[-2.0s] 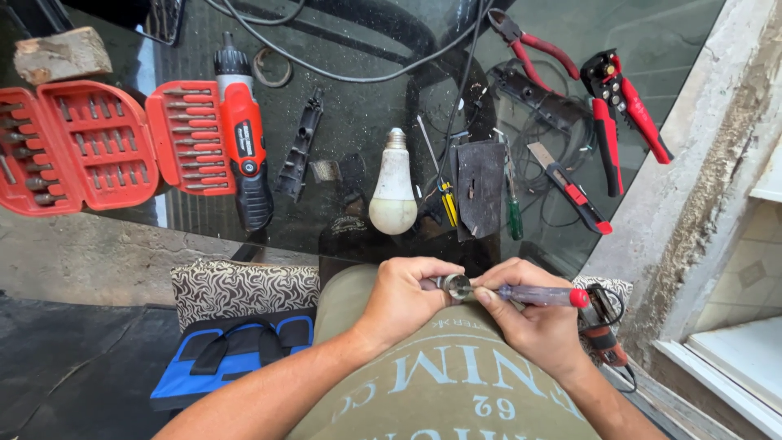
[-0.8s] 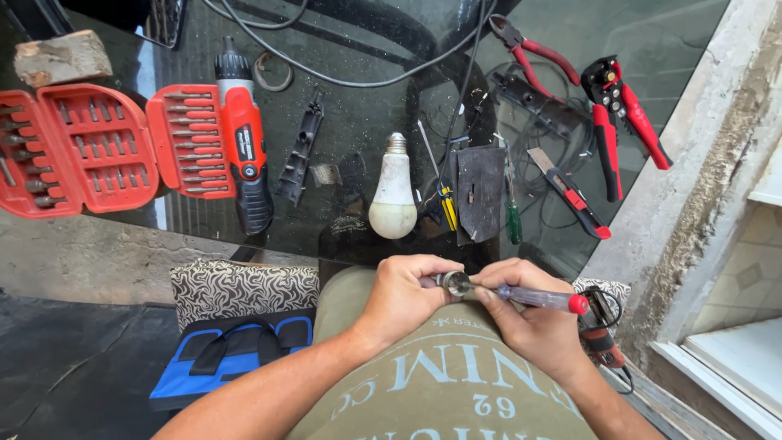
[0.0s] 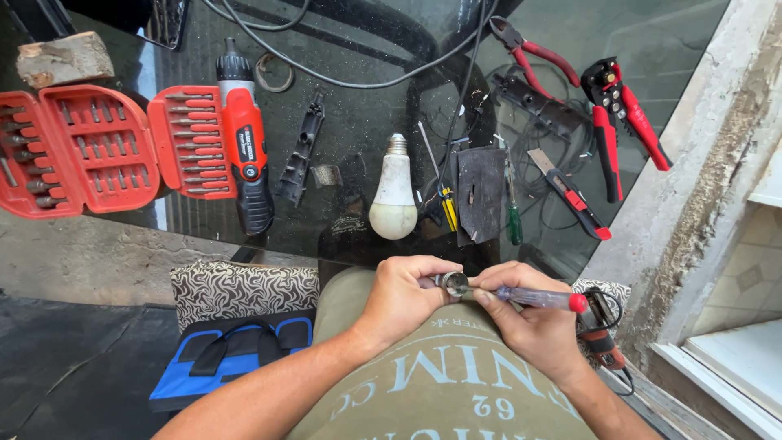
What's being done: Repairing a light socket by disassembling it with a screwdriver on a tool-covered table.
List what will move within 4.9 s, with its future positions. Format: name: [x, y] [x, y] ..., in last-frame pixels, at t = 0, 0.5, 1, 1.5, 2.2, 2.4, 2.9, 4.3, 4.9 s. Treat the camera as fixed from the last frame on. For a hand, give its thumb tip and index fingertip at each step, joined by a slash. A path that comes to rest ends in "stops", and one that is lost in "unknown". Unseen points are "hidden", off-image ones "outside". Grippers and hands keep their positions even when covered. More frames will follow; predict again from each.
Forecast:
small metal light socket: [455, 284] [454, 292] [456, 292] [454, 296] [454, 292] [456, 291] [456, 289] [456, 300] [458, 294]
clear screwdriver with red cap: [524, 296] [524, 304] [525, 307] [522, 310] [524, 305] [524, 305] [524, 300] [521, 313] [527, 307]
left hand: [463, 293]/[462, 269] [462, 298]/[462, 279] stops
right hand: [476, 292]/[480, 291] [476, 303]/[481, 305] [476, 305]/[481, 305] [472, 306]/[477, 307] [476, 301]/[478, 301] [475, 297]/[479, 299] [475, 294]/[478, 296] [473, 308]/[478, 312] [479, 306]/[484, 307]

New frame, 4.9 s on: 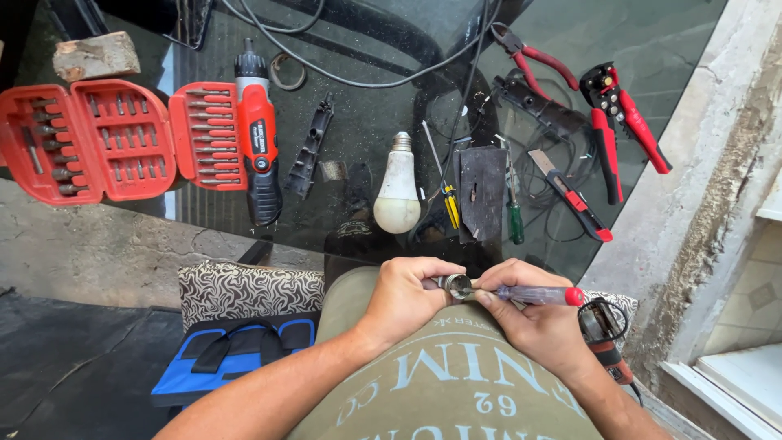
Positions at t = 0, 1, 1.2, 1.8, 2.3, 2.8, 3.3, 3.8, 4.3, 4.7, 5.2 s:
small metal light socket: [458, 286] [459, 281] [457, 282] [457, 284] [457, 286] [458, 284] [459, 281] [460, 279] [447, 250] [400, 168] [391, 150]
clear screwdriver with red cap: [524, 293] [526, 285] [523, 288] [523, 292] [523, 294] [526, 292] [527, 286] [531, 283] [549, 262] [526, 172] [526, 158]
left hand: [465, 292]/[465, 273] [466, 287]/[465, 269] [465, 289]/[465, 271] [466, 291]/[465, 272] [465, 293]/[464, 273] [466, 290]/[466, 271] [467, 287]/[467, 268] [468, 286]/[467, 266] [461, 261]/[458, 235] [419, 186]/[408, 157] [412, 173]/[397, 140]
right hand: [478, 292]/[483, 294] [478, 281]/[481, 281] [475, 284]/[479, 287] [475, 288]/[478, 288] [476, 294]/[479, 294] [477, 292]/[481, 293] [481, 286]/[482, 287] [483, 282]/[485, 284] [501, 254]/[506, 261] [528, 198]/[537, 184] [530, 173]/[538, 155]

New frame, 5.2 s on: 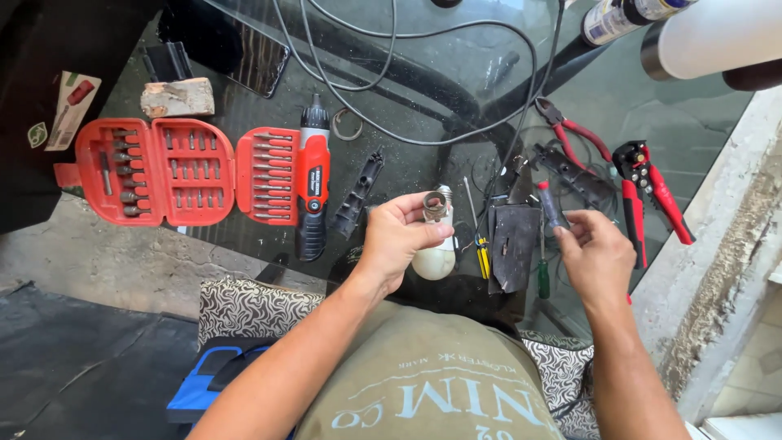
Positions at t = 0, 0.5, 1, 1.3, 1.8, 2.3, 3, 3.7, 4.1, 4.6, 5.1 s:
small metal light socket: [435, 205] [444, 214] [438, 219] [440, 221] [418, 246] [410, 228] [493, 292] [504, 292] [502, 254] [528, 234] [534, 272]
white LED light bulb: [436, 240] [436, 240] [436, 240] [436, 240] [436, 240] [436, 240] [436, 240] [436, 240] [436, 240] [450, 276] [459, 294]
left hand: [454, 230]/[440, 195] [447, 231]/[447, 196] [439, 231]/[441, 186] [434, 230]/[442, 186] [415, 265]/[423, 229] [413, 243]/[407, 213] [501, 307]/[488, 275] [509, 310]/[503, 274] [494, 278]/[466, 222] [477, 291]/[466, 248] [478, 327]/[473, 265]
right hand: [558, 234]/[569, 218] [477, 245]/[482, 230] [456, 235]/[468, 208] [433, 231]/[445, 197] [439, 269]/[449, 240] [516, 279]/[525, 253] [555, 319]/[559, 319] [515, 306]/[509, 264] [501, 259]/[504, 235] [545, 239]/[524, 216] [542, 278]/[529, 246]

